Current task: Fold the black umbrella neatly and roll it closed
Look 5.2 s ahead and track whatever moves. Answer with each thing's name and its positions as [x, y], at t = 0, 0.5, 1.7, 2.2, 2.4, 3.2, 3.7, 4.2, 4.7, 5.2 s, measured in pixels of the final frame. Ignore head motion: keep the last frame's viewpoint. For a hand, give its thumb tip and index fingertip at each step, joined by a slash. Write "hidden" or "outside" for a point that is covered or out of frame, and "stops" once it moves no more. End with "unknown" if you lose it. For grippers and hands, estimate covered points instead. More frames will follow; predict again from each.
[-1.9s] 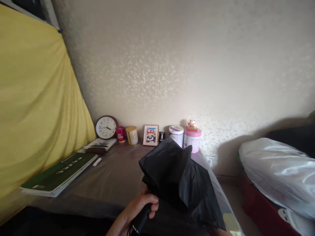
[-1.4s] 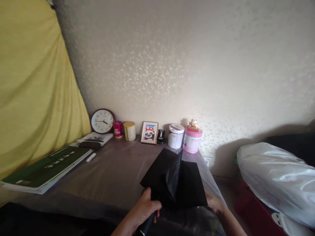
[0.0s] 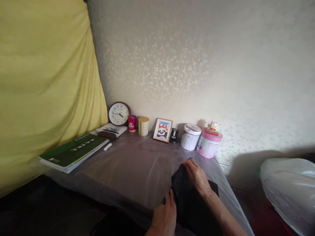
left hand: [168, 216]/[173, 192] [171, 220]/[171, 197] [169, 227]/[176, 192] [168, 224]/[176, 191] [169, 226]/[176, 191] [172, 222]/[175, 192] [174, 221]/[178, 192] [169, 226]/[175, 191] [168, 227]/[174, 191] [168, 223]/[174, 190]
right hand: [186, 164]/[182, 165] [177, 169]/[175, 171] [191, 174]/[187, 170] [214, 198]/[215, 197] [208, 195]/[205, 193] [178, 174]/[179, 171] [174, 179]/[168, 178] [178, 175]/[173, 174] [180, 173]/[175, 171] [212, 179]/[212, 176]

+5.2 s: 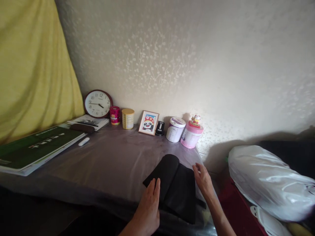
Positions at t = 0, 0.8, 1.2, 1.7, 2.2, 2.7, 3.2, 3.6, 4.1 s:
left hand: [152, 210]/[159, 180] [152, 213]/[158, 181] [154, 209]/[156, 183] [157, 209]/[161, 181] [151, 213]/[159, 181] [151, 210]/[158, 181] [151, 201]/[156, 178] stops
right hand: [193, 166]/[193, 164] [173, 162]/[171, 162] [163, 163]/[164, 160] [158, 172]/[153, 172] [162, 161]/[158, 163] [164, 169]/[158, 168] [184, 165]/[181, 162] [191, 178]/[191, 177] [184, 170]/[181, 171]

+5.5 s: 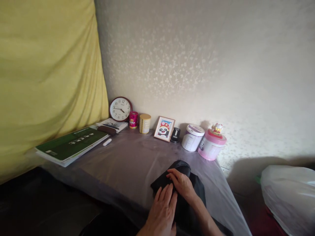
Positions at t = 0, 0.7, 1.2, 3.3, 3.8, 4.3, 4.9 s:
black folding umbrella: [180, 193] [179, 192] [178, 192] [187, 195] [186, 200] [187, 201] [182, 201]
left hand: [174, 222]/[176, 192] [166, 216]/[172, 187] [166, 213]/[171, 187] [167, 208]/[167, 190] [165, 218]/[165, 189] [165, 219]/[165, 190] [166, 221]/[168, 190]
right hand: [171, 174]/[166, 172] [177, 170]/[173, 168] [179, 172]/[174, 169] unknown

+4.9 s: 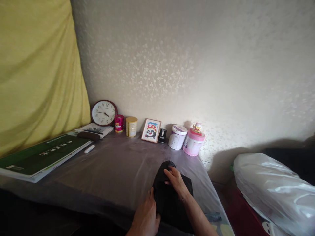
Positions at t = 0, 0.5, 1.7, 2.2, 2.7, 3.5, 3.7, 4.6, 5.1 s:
black folding umbrella: [168, 195] [166, 192] [167, 194] [170, 194] [170, 194] [166, 191] [165, 190] [166, 188] [165, 187]
left hand: [154, 217]/[156, 187] [155, 209]/[153, 193] [151, 222]/[159, 189] [151, 220]/[160, 189] [150, 220]/[159, 188] [149, 221]/[157, 189] [147, 220]/[153, 190] [154, 214]/[157, 190] [148, 206]/[154, 188]
right hand: [164, 168]/[165, 167] [159, 176]/[155, 175] [163, 169]/[158, 170] [193, 186]/[190, 187] [189, 186]/[188, 185] [164, 168]/[164, 167] [161, 170]/[162, 166] [157, 174]/[153, 176] [159, 172]/[154, 175]

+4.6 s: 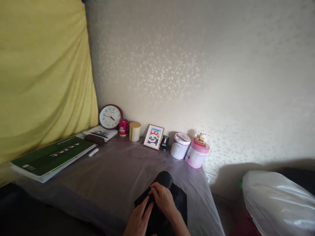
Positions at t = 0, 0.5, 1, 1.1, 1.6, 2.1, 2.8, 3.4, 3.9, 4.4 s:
left hand: [147, 230]/[153, 204] [143, 219]/[150, 201] [139, 234]/[150, 201] [141, 232]/[150, 200] [140, 231]/[150, 200] [139, 232]/[149, 199] [140, 227]/[143, 208] [139, 226]/[151, 202] [136, 228]/[148, 200] [136, 231]/[146, 199]
right hand: [154, 188]/[149, 189] [156, 185]/[150, 188] [176, 175]/[174, 173] [184, 182]/[182, 181] [181, 203]/[182, 202] [164, 183]/[163, 182] [153, 185]/[150, 190] [150, 191]/[145, 194] [160, 173]/[155, 173] [167, 186]/[163, 181]

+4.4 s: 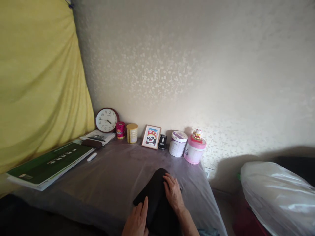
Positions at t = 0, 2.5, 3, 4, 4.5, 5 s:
left hand: [138, 230]/[147, 198] [143, 232]/[146, 201] [142, 228]/[143, 204] [144, 229]/[148, 201] [145, 226]/[148, 199] [146, 225]/[147, 198]

